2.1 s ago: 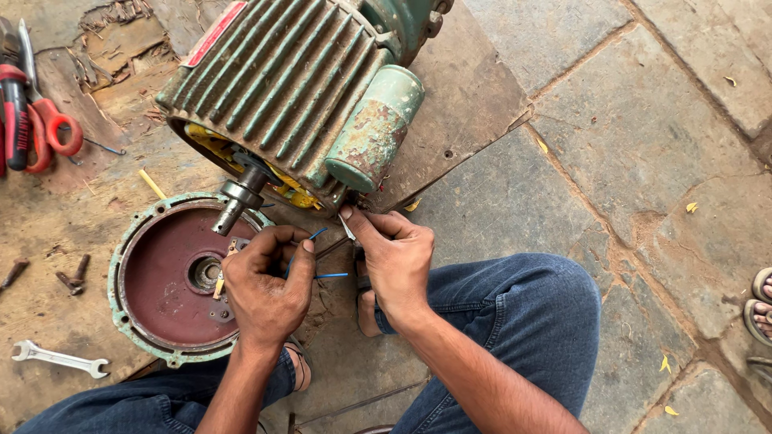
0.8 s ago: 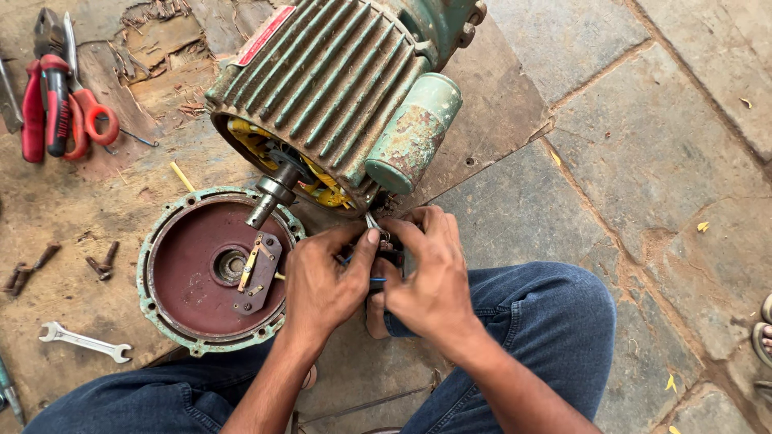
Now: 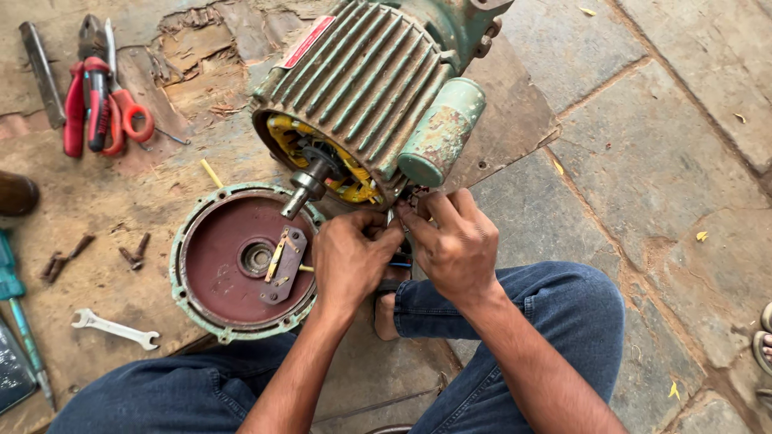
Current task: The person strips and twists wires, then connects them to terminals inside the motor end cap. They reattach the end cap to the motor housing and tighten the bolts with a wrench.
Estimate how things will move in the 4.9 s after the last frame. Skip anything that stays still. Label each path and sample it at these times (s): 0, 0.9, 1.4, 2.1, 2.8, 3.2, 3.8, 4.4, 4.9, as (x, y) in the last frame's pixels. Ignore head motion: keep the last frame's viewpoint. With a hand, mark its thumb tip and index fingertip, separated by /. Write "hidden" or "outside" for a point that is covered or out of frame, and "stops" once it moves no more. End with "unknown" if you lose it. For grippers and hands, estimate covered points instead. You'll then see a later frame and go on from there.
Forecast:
pair of blue wires: (397, 264) (396, 272) (394, 275) (379, 273) (369, 227) (360, 208) (371, 206) (377, 207) (370, 207)
bunch of white motor lead wires: (391, 217) (393, 223) (391, 225) (400, 223) (408, 218) (408, 217) (413, 216) stops
left hand: (394, 227)/(386, 229) (393, 234)/(382, 233) (396, 233)/(381, 234) (375, 285)/(369, 258) (358, 240)/(362, 229) (353, 217)/(350, 204) (359, 219)/(360, 207) (359, 218)/(367, 207) (362, 213)/(364, 207)
right hand: (415, 219)/(403, 208) (412, 224)/(402, 214) (470, 193)/(483, 205) (396, 237)/(411, 218) (404, 218)/(419, 212) (401, 217)/(425, 207) (405, 215)/(422, 210) (410, 210)/(427, 202) (406, 211)/(426, 204)

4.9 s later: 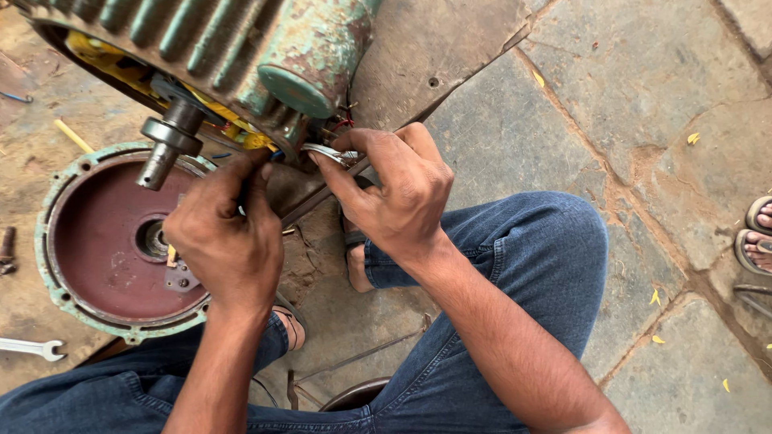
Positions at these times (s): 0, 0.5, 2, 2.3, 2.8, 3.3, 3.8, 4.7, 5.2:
round green and maroon motor end cap: (135, 241) (135, 241) (135, 241) (135, 241) (150, 226) (134, 226) stops
pair of blue wires: (273, 154) (272, 154) (264, 223) (256, 235) (270, 215) (277, 206) (283, 207) (274, 184) (263, 172)
bunch of white motor lead wires: (329, 153) (329, 153) (301, 182) stops
left hand: (261, 163)/(263, 155) (250, 164)/(256, 157) (253, 232)/(255, 208) (12, 261)/outside (55, 224)/(37, 237) (33, 239)/outside (254, 219)/(255, 202) (258, 206)/(248, 181) (238, 191)/(233, 176)
right hand: (320, 155)/(344, 143) (320, 152)/(343, 140) (282, 221)/(274, 207) (299, 233)/(288, 214) (312, 217)/(305, 198) (318, 203)/(324, 190) (306, 214)/(312, 191) (293, 190)/(307, 181) (323, 189)/(338, 168)

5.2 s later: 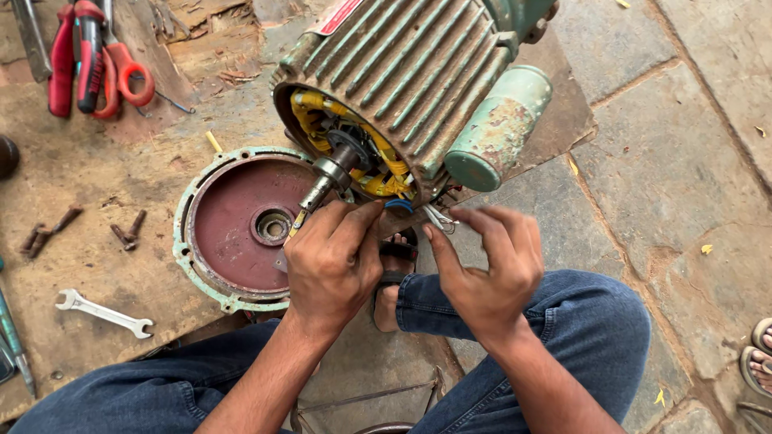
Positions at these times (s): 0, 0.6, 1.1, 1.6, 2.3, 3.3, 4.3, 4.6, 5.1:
round green and maroon motor end cap: (259, 228) (259, 228) (259, 228) (259, 228) (259, 228) (259, 228) (304, 254) (329, 266) (345, 269)
pair of blue wires: (398, 205) (376, 206) (382, 204) (391, 206) (387, 202) (390, 210) (402, 214) (447, 225) (454, 236)
left hand: (373, 216)/(376, 204) (370, 215)/(366, 210) (374, 212)/(371, 209) (377, 212)/(377, 205) (371, 205)/(374, 194) (230, 214)/(223, 214) (217, 279)/(219, 242) (277, 290)/(254, 249) (312, 298)/(278, 258)
right hand: (432, 226)/(453, 212) (431, 209)/(445, 205) (436, 213)/(452, 210) (434, 212)/(449, 212) (439, 210)/(447, 209) (430, 221)/(440, 218) (441, 230)/(452, 227) (447, 233)/(459, 236) (464, 257)/(479, 263)

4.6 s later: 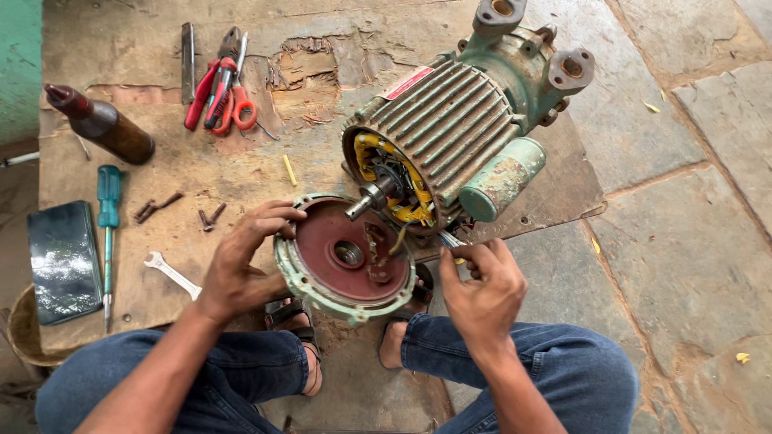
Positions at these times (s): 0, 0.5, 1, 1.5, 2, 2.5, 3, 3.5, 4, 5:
round green and maroon motor end cap: (345, 257) (356, 258) (348, 245) (373, 229) (370, 218) (359, 217) (380, 202) (376, 197) (360, 195) (343, 196)
pair of blue wires: (445, 244) (452, 255) (452, 263) (458, 266) (458, 276) (457, 273) (467, 263) (459, 260) (448, 258) (434, 258)
left hand: (303, 269)/(294, 231) (327, 277)/(308, 239) (325, 253)/(305, 205) (323, 225)/(321, 183) (344, 186)/(312, 175) (333, 190)/(323, 168) (362, 167)/(349, 156) (355, 159)/(348, 154) (342, 154)/(333, 147) (362, 227)/(287, 174)
right hand: (445, 250)/(455, 255) (458, 274)/(471, 281) (458, 277)/(471, 287) (460, 282)/(471, 287) (460, 287)/(470, 293) (467, 282)/(479, 294) (477, 271)/(487, 292) (471, 267)/(479, 288) (460, 267)/(471, 279) (436, 266)/(439, 265)

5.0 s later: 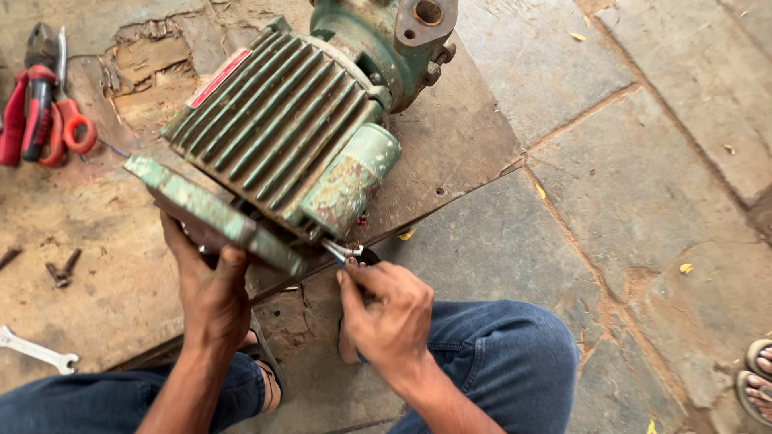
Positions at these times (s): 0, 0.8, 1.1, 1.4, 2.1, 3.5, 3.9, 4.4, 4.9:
round green and maroon motor end cap: (215, 218) (217, 210) (216, 205) (221, 204) (224, 216) (243, 208) (247, 205) (249, 209) (256, 213)
pair of blue wires: (341, 264) (354, 260) (342, 266) (345, 263) (347, 259) (356, 257) (352, 251) (360, 254) (369, 260)
left hand: (233, 257)/(154, 200) (218, 242)/(164, 186) (215, 226)/(165, 186) (227, 229)/(161, 189) (270, 261)/(201, 198) (286, 247)/(171, 184) (291, 235)/(177, 187) (292, 242)/(182, 193) (300, 249)/(189, 197)
right hand: (344, 273)/(349, 270) (359, 266)/(365, 269) (354, 278)/(359, 283) (345, 276)/(357, 271) (350, 259)/(360, 269) (360, 262)/(363, 273) (358, 260)/(364, 273) (367, 261)/(374, 275) (376, 269)/(382, 264)

